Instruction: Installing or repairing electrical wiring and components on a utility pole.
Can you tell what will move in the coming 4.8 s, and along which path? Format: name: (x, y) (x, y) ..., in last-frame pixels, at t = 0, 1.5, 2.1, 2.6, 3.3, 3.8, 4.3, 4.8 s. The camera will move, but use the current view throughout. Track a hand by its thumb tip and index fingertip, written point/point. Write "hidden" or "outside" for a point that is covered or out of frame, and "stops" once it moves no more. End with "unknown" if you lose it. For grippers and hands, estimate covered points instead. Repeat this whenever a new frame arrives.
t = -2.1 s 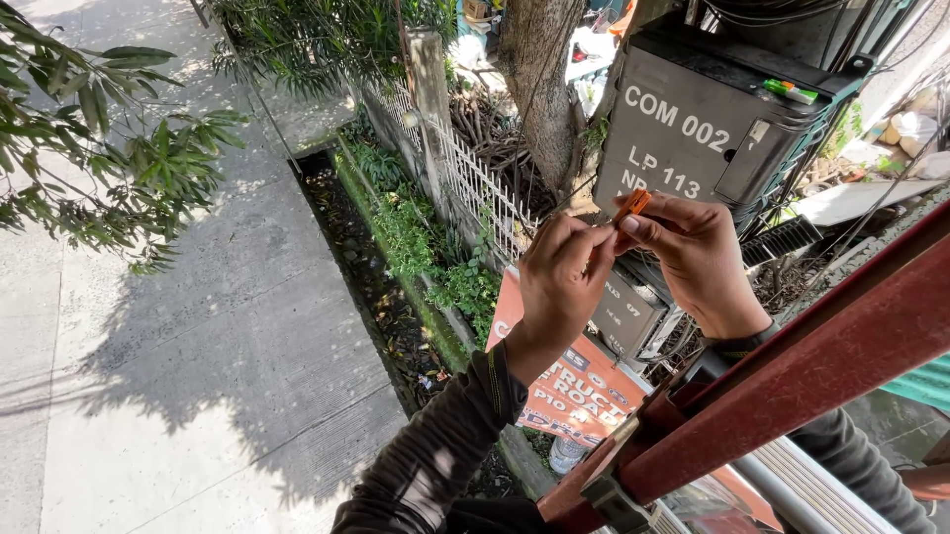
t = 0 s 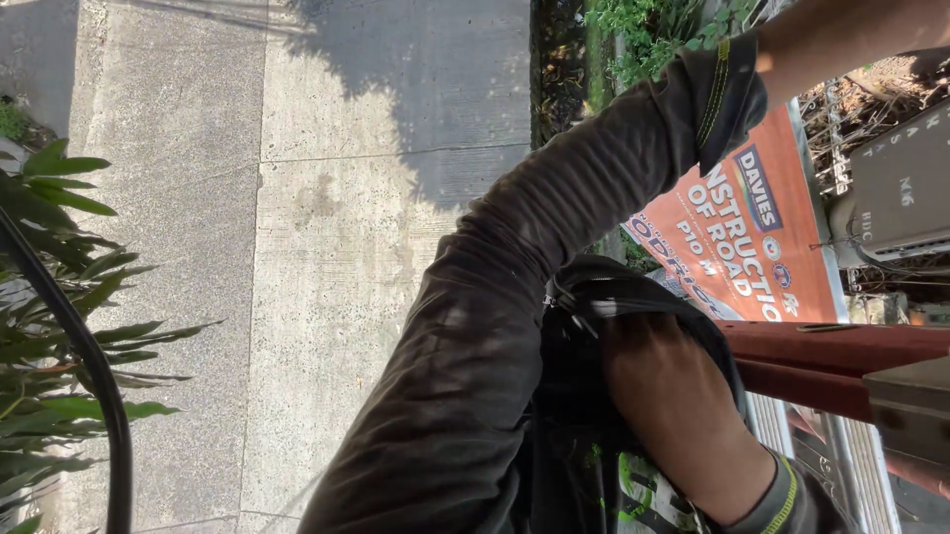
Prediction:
blue and silver fiber cleaver: hidden (722, 343) (687, 416) hidden hidden outside outside outside
left hand: (715, 21)/(709, 13) outside outside outside outside outside outside outside
right hand: (615, 359)/(615, 344) (769, 416)/(740, 281) (711, 449)/(646, 374) unknown

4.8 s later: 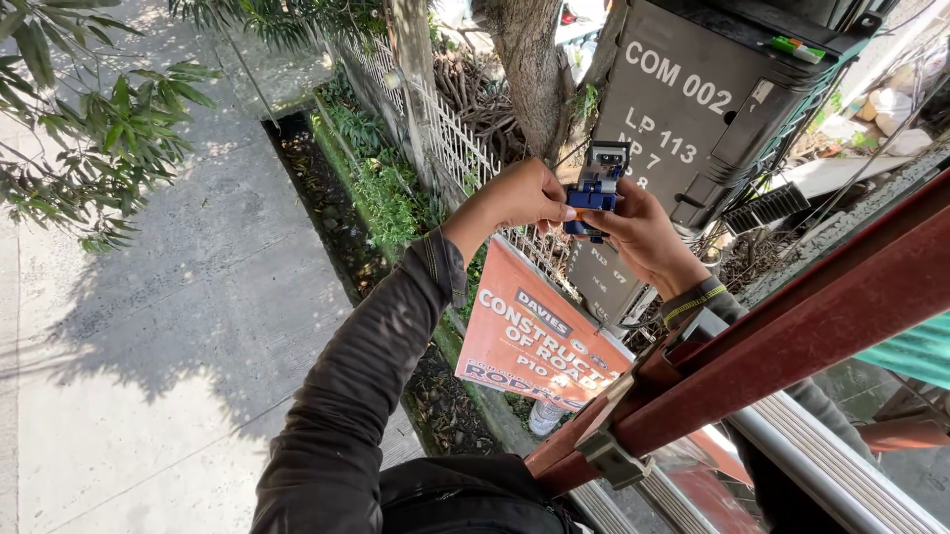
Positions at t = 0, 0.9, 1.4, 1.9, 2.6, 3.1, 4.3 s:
left hand: (574, 218)/(564, 217) (579, 200)/(571, 198) (578, 204)/(576, 202) (571, 204)/(569, 204) stops
right hand: (589, 211)/(584, 185) (692, 132)/(620, 138) (641, 168)/(592, 178) (642, 163)/(597, 177) (624, 191)/(592, 175) (616, 208)/(591, 169) (604, 249)/(593, 157)

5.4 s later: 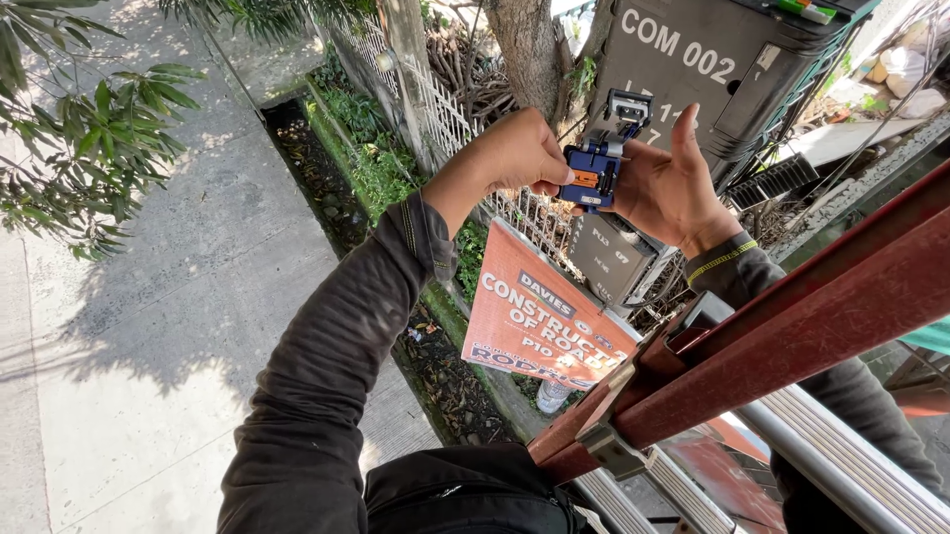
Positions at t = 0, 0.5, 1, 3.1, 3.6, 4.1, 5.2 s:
orange fiber holder with thin cable: (583, 178) (567, 182) (571, 188) hidden hidden (577, 114) (655, 133)
blue and silver fiber cleaver: (594, 169) (577, 178) (583, 179) (504, 509) (455, 465) hidden hidden
right hand: (696, 109)/(580, 143) (679, 115)/(563, 158) (697, 113)/(574, 152) outside/(474, 458) (500, 494)/(435, 459) outside/(520, 526) (659, 149)/(652, 128)

